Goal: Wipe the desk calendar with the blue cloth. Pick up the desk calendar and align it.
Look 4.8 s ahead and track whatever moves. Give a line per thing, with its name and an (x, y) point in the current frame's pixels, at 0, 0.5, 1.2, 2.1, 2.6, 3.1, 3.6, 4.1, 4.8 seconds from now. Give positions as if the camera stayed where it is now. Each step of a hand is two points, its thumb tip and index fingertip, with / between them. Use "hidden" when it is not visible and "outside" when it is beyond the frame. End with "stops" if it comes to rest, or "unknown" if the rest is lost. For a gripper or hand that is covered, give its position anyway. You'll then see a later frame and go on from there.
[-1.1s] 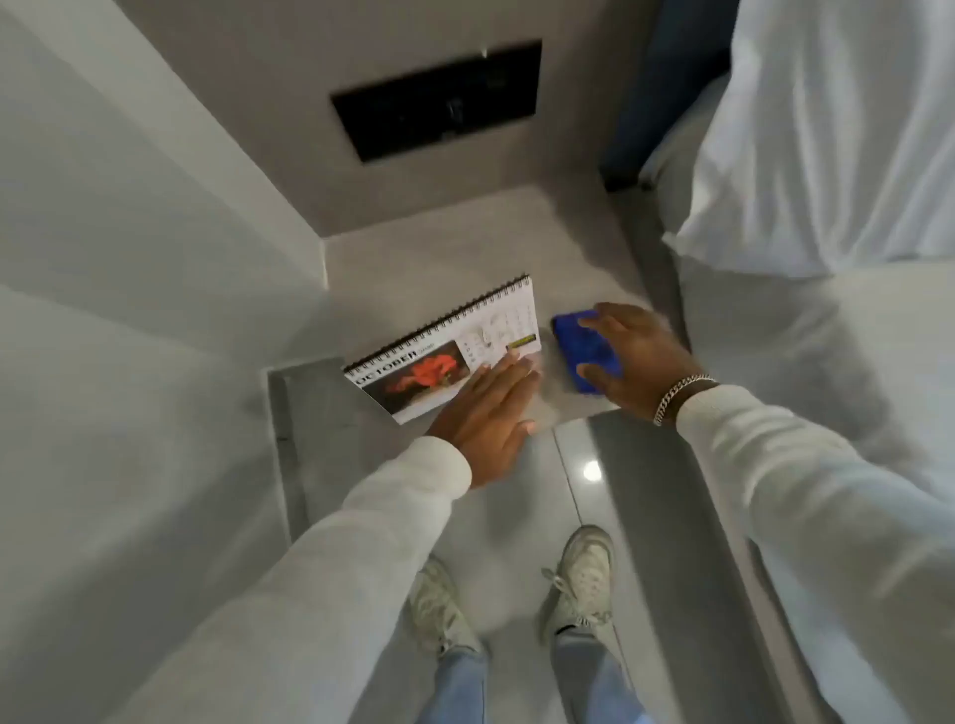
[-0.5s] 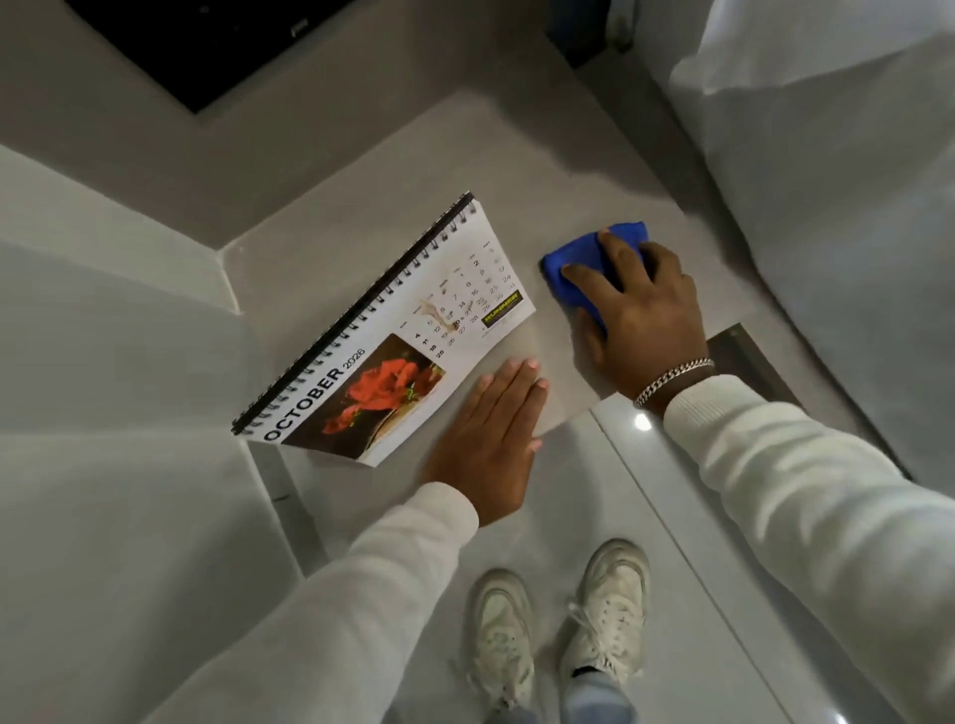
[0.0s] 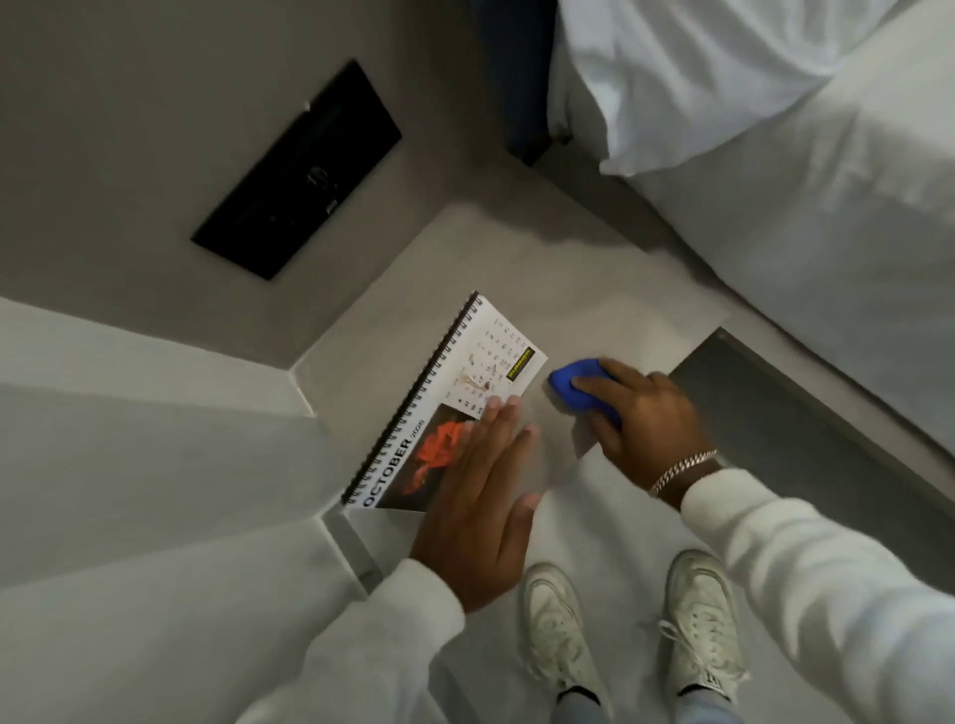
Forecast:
spiral-bound desk calendar: (445, 406) (445, 406) (445, 406) (445, 406) (445, 406) (445, 406) (445, 406) (438, 419) (331, 319)
blue cloth: (585, 388) (514, 384) (481, 406) (480, 361) (464, 388) (513, 390) (606, 315) (593, 326) (593, 326)
left hand: (530, 489)/(528, 423) (460, 439)/(439, 339) (457, 432)/(440, 341) (453, 432)/(437, 339) (452, 434)/(440, 339) (459, 434)/(436, 345) (459, 424)/(428, 345) (315, 503)/(363, 491) (190, 355)/(245, 353)
right hand: (598, 416)/(581, 382) (509, 398)/(519, 362) (468, 425)/(491, 383) (468, 383)/(490, 338) (448, 414)/(473, 367) (528, 421)/(518, 375) (579, 380)/(577, 307) (495, 325)/(479, 293) (408, 260)/(371, 239)

